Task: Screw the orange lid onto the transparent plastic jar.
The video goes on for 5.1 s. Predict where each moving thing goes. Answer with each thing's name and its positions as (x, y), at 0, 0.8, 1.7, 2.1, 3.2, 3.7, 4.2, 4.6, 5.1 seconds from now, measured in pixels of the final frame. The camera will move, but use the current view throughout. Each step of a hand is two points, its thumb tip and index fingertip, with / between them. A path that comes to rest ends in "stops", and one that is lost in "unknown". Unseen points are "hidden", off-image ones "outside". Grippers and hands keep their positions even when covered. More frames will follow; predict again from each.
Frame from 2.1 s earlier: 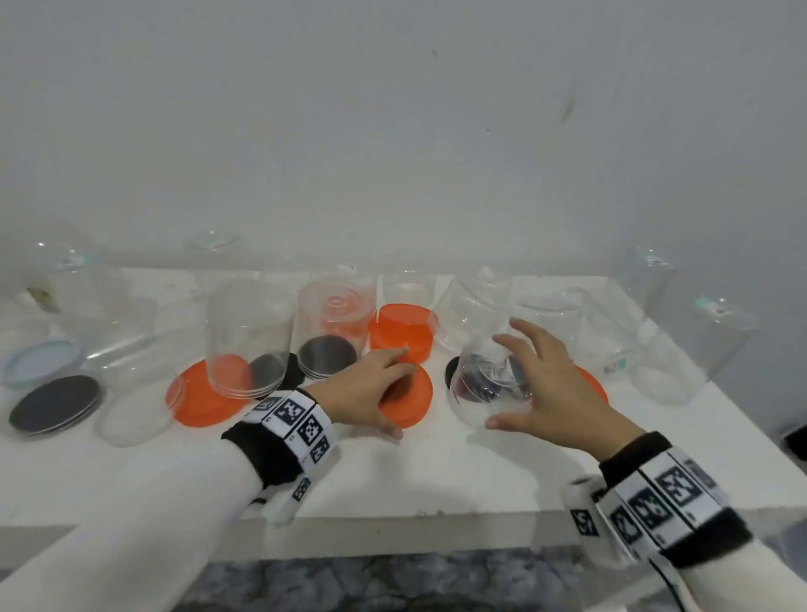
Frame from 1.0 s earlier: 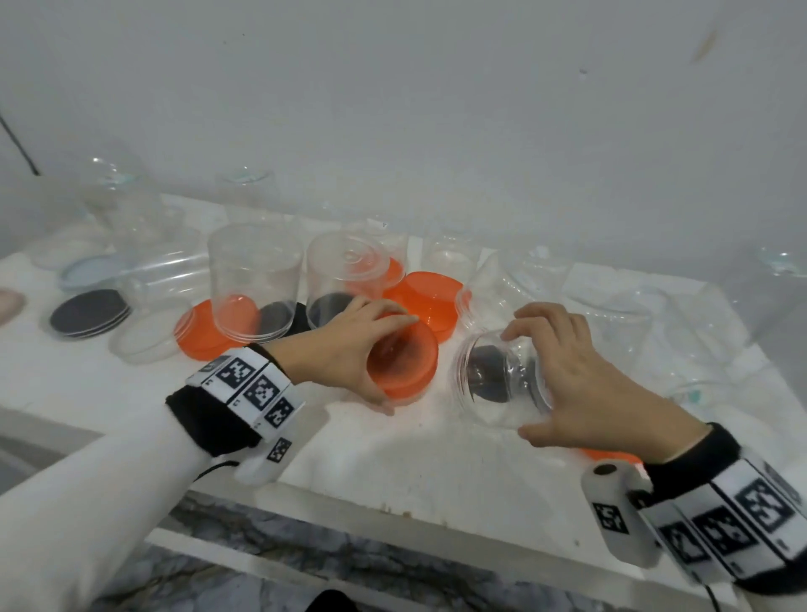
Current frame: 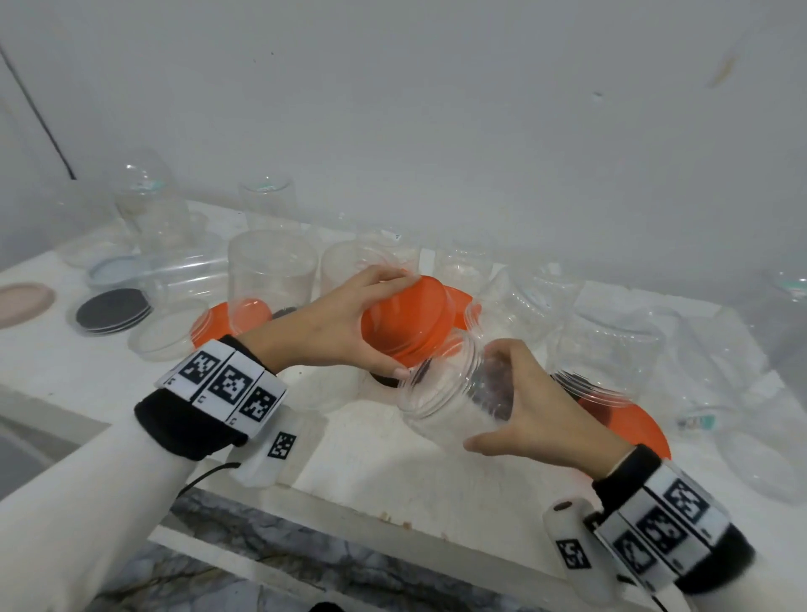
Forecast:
orange screw lid: (407, 321) (454, 374) (460, 385) (449, 392) stops
transparent plastic jar: (454, 391) (456, 426) (450, 436) (446, 439) (449, 439) stops
left hand: (408, 374)/(422, 275) (447, 431)/(470, 333) (424, 452)/(446, 327) (428, 442)/(466, 374) stops
right hand: (460, 445)/(478, 349) (465, 451)/(481, 374) (471, 450)/(470, 321) (458, 442)/(406, 341) (461, 445)/(396, 364) stops

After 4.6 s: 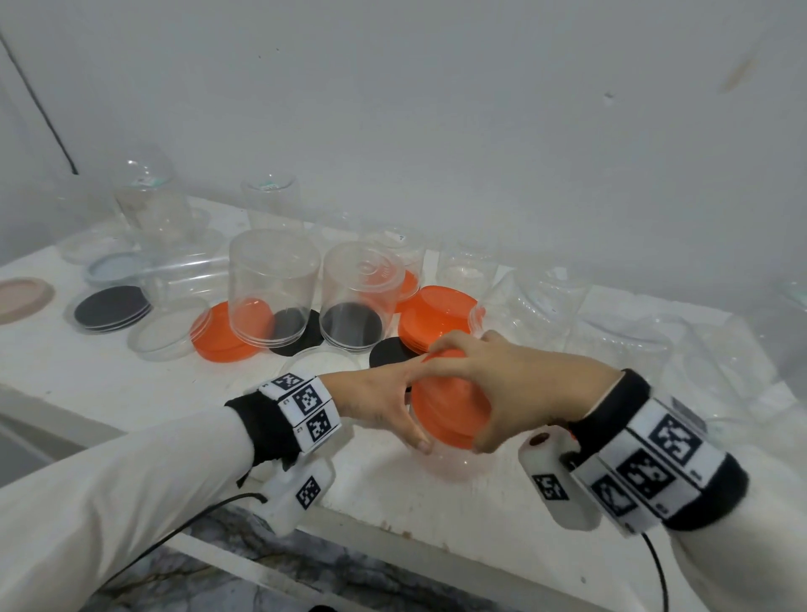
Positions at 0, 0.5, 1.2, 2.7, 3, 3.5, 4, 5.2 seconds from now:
orange screw lid: (454, 403) (453, 404) (456, 407) (428, 193) (423, 213) (421, 221) stops
transparent plastic jar: (450, 450) (451, 452) (453, 453) (422, 227) (419, 244) (420, 252) stops
transparent plastic jar: (521, 312) (521, 312) (521, 312) (521, 312) (521, 312) (521, 312) (521, 312) (531, 286)
left hand: (432, 451)/(470, 374) (429, 450)/(469, 378) (430, 451)/(469, 376) (387, 258)/(385, 244) (386, 261)/(383, 250) (387, 256)/(386, 242) (386, 253)/(384, 241) (471, 329)/(465, 291)
right hand: (462, 451)/(401, 374) (463, 455)/(401, 369) (448, 457)/(415, 357) (405, 204)/(420, 165) (404, 222)/(410, 195) (419, 219)/(418, 204) (463, 203)/(457, 179) (546, 325)/(529, 239)

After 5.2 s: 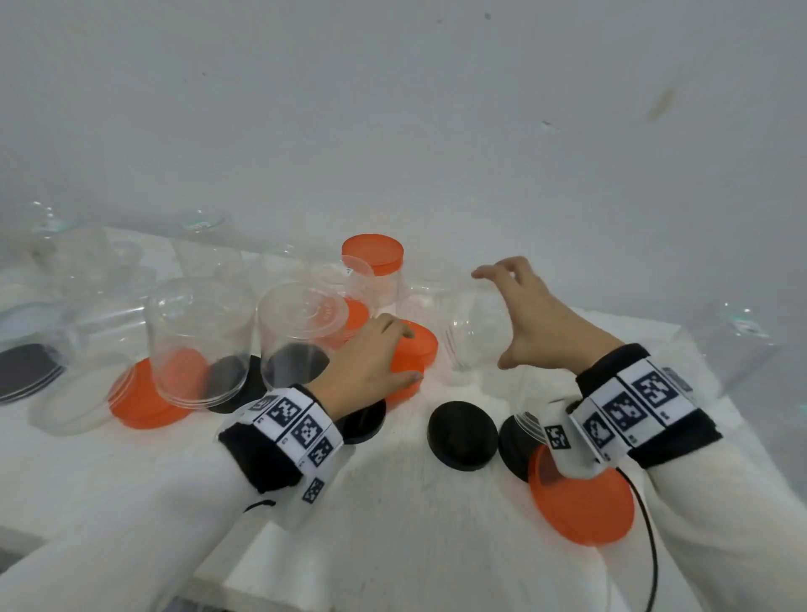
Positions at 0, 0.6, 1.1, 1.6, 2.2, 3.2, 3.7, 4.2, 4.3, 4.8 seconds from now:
orange screw lid: (409, 347) (405, 360) (406, 364) (379, 367) (337, 402) (406, 436) (396, 434) (390, 440) (389, 442) (390, 447)
transparent plastic jar: (479, 326) (530, 309) (527, 347) (511, 403) (400, 464) (395, 495) (387, 505) stops
left hand: (422, 372)/(414, 330) (429, 372)/(416, 349) (431, 387)/(420, 345) (400, 424)/(399, 351) (356, 464)/(349, 381) (407, 513)/(419, 410) (363, 527)/(374, 369) (362, 502)/(398, 416) stops
right hand: (496, 365)/(474, 276) (511, 372)/(566, 271) (509, 410)/(569, 305) (491, 465)/(530, 361) (401, 520)/(419, 408) (399, 516)/(412, 422) (406, 516)/(400, 363) (417, 494)/(328, 412) (422, 493)/(322, 420) (420, 504)/(318, 436)

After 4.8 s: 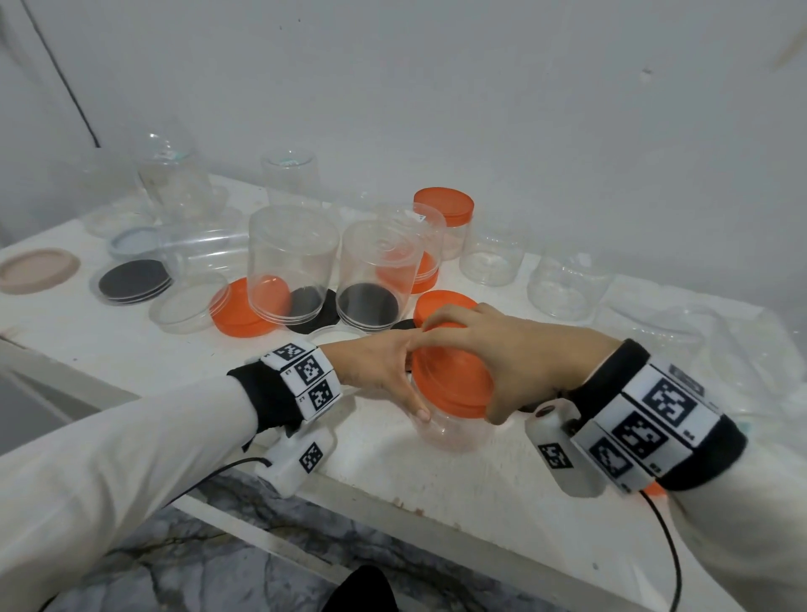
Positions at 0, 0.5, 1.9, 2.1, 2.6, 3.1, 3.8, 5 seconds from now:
right hand: (487, 419)/(398, 347) (433, 413)/(422, 321) (445, 433)/(421, 335) (462, 435)/(413, 345) (436, 421)/(432, 325) (437, 416)/(416, 328) (445, 425)/(405, 348) (463, 435)/(410, 348)

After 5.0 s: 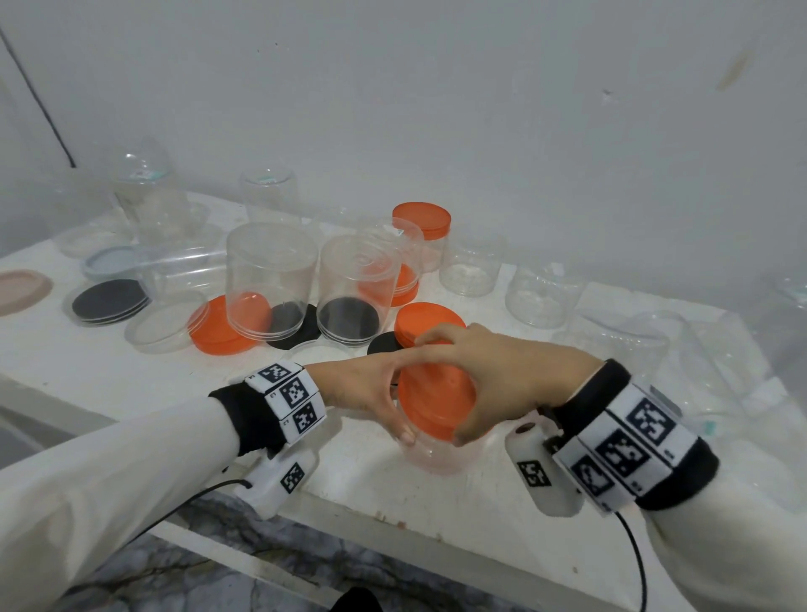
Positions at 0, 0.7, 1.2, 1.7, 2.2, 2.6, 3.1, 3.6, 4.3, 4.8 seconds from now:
orange screw lid: (441, 396) (438, 397) (442, 396) (513, 289) (499, 282) (505, 288) (513, 283) (528, 279) (527, 275) (517, 280)
transparent plastic jar: (439, 444) (436, 446) (437, 447) (481, 305) (486, 303) (494, 315) (505, 315) (517, 311) (515, 305) hidden
orange screw lid: (429, 322) (429, 322) (429, 322) (429, 322) (429, 322) (429, 322) (429, 322) (435, 332) (461, 257) (398, 200)
left hand: (414, 441)/(456, 365) (410, 443)/(445, 375) (412, 442)/(450, 378) (418, 269)/(420, 248) (408, 275)/(407, 246) (402, 277)/(406, 248) (405, 264)/(408, 237) (459, 359)/(465, 304) (482, 296)/(481, 230) (426, 237)/(417, 165)
right hand: (441, 445)/(388, 360) (419, 443)/(391, 352) (419, 436)/(406, 342) (489, 336)/(499, 240) (486, 321)/(488, 247) (500, 326)/(487, 258) (504, 311)/(498, 271) (518, 305)/(514, 274) (510, 296)/(518, 268) (447, 254)/(465, 219)

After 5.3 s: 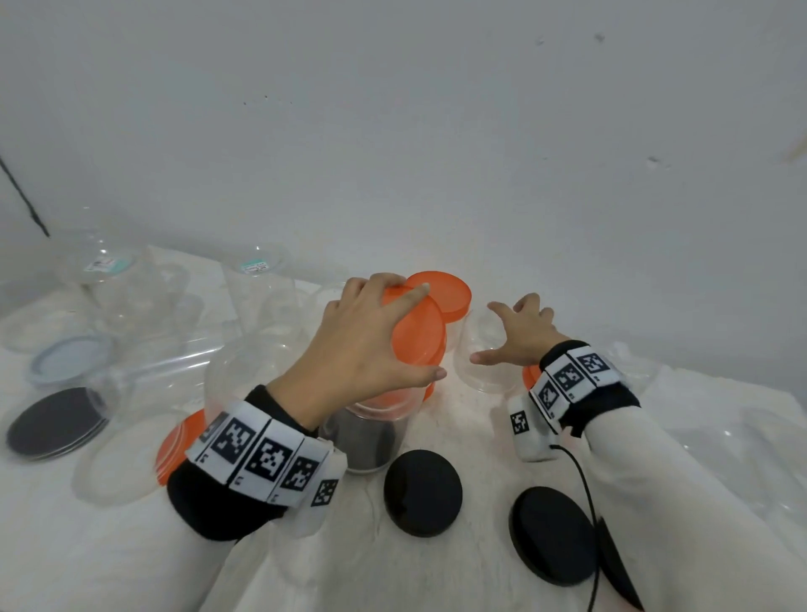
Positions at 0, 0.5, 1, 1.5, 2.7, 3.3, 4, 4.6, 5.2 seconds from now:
orange screw lid: (410, 329) (410, 329) (447, 353) (451, 452) (508, 602) outside (509, 597) outside outside
transparent plastic jar: (488, 343) (476, 346) (509, 327) (542, 455) (484, 558) (475, 583) outside (474, 599) (475, 599)
left hand: (444, 370)/(431, 278) (449, 372)/(430, 278) (492, 410)/(458, 288) (501, 523)/(457, 359) outside/(521, 496) outside/(560, 537) outside/(470, 472) outside/(492, 530) outside/(497, 532)
right hand: (469, 358)/(493, 304) (468, 376)/(469, 289) (522, 388)/(542, 284) (570, 574)/(580, 423) outside/(508, 537) outside/(506, 524) outside/(521, 497) outside/(423, 548) outside/(426, 554)

